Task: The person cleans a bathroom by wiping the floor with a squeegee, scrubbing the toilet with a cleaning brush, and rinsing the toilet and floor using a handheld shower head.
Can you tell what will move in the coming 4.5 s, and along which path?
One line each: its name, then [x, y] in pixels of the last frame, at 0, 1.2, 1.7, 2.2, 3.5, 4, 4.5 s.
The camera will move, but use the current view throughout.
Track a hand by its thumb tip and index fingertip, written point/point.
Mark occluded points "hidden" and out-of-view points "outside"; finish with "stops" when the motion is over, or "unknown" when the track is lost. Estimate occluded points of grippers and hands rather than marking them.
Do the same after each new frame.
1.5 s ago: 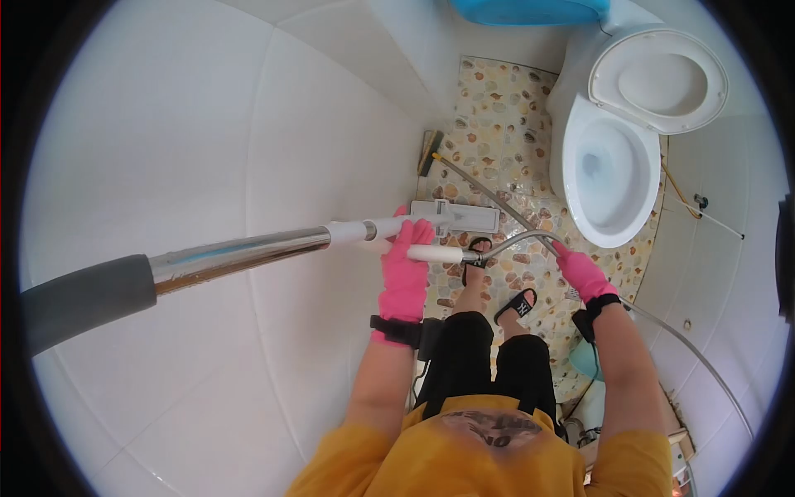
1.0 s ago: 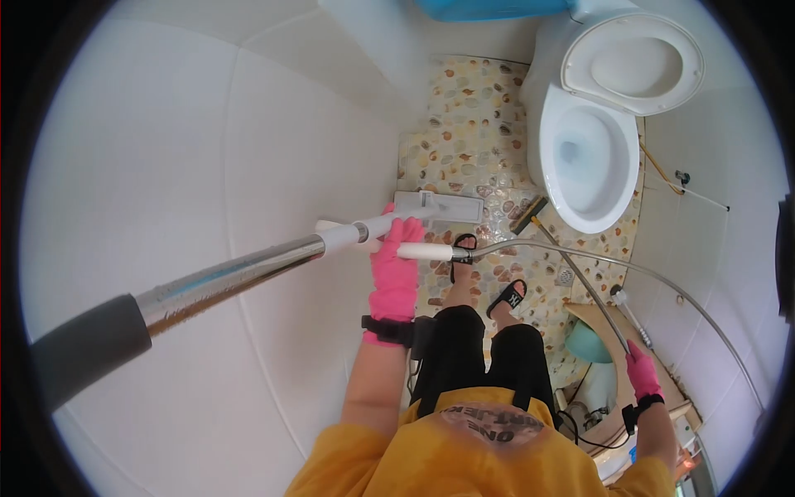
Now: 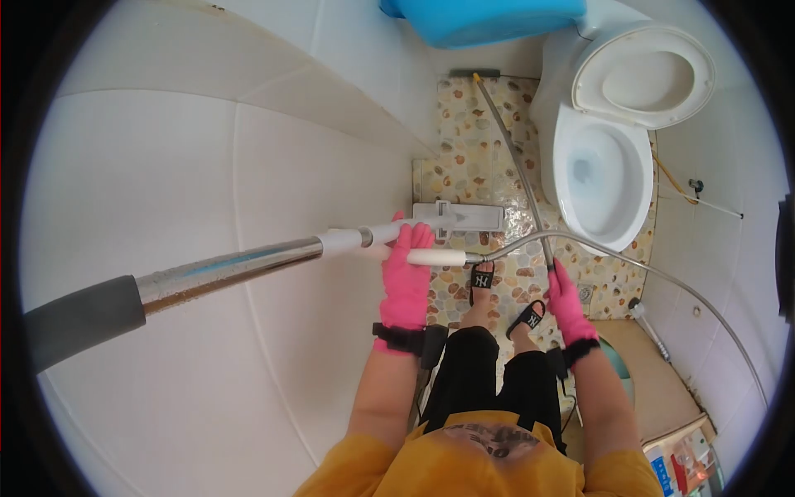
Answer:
long-handled floor squeegee: [519, 168] [568, 299] [575, 338] [591, 356] [586, 390] [575, 394] [586, 393]
white handheld shower head with hose: hidden [386, 184] [453, 217] [490, 145] [569, 302] [587, 302] [619, 296]
right hand: [550, 272]/[553, 257] [595, 414]/[597, 404] [585, 448]/[587, 438] [588, 446]/[591, 437] [544, 473]/[543, 468] [526, 466]/[527, 460] [538, 464]/[541, 457]

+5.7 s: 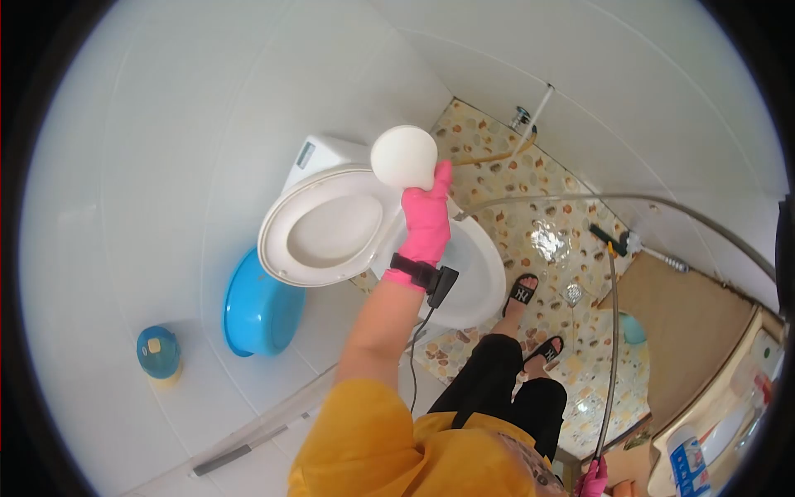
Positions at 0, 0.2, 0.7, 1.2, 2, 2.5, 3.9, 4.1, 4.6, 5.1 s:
long-handled floor squeegee: [615, 348] [615, 341] [613, 358] [609, 348] [614, 357] [611, 338] [617, 336] [620, 337] [622, 361] [596, 382]
white handheld shower head with hose: [414, 170] [346, 165] [227, 234] [239, 269] [273, 287] [333, 329] [252, 258] [227, 252] [269, 201] [470, 177]
white toilet seat and lid: [333, 226] [333, 226] [333, 226] [334, 228] [347, 235] [390, 256] [322, 230] stops
left hand: [446, 164]/[440, 163] [368, 142]/[376, 142] [212, 220]/[238, 212] [223, 258]/[245, 259] [264, 279]/[290, 279] [329, 330]/[350, 318] [241, 249]/[267, 244] [216, 245]/[244, 239] [265, 191]/[293, 183] [486, 189]/[490, 182]
right hand: [594, 464]/[599, 457] [597, 467]/[604, 457] [608, 458]/[611, 452] [619, 439]/[623, 432] [632, 425]/[637, 416] [646, 405]/[651, 395] [641, 424]/[647, 413] [639, 437]/[645, 425] [621, 452]/[627, 443] [578, 477]/[590, 466]

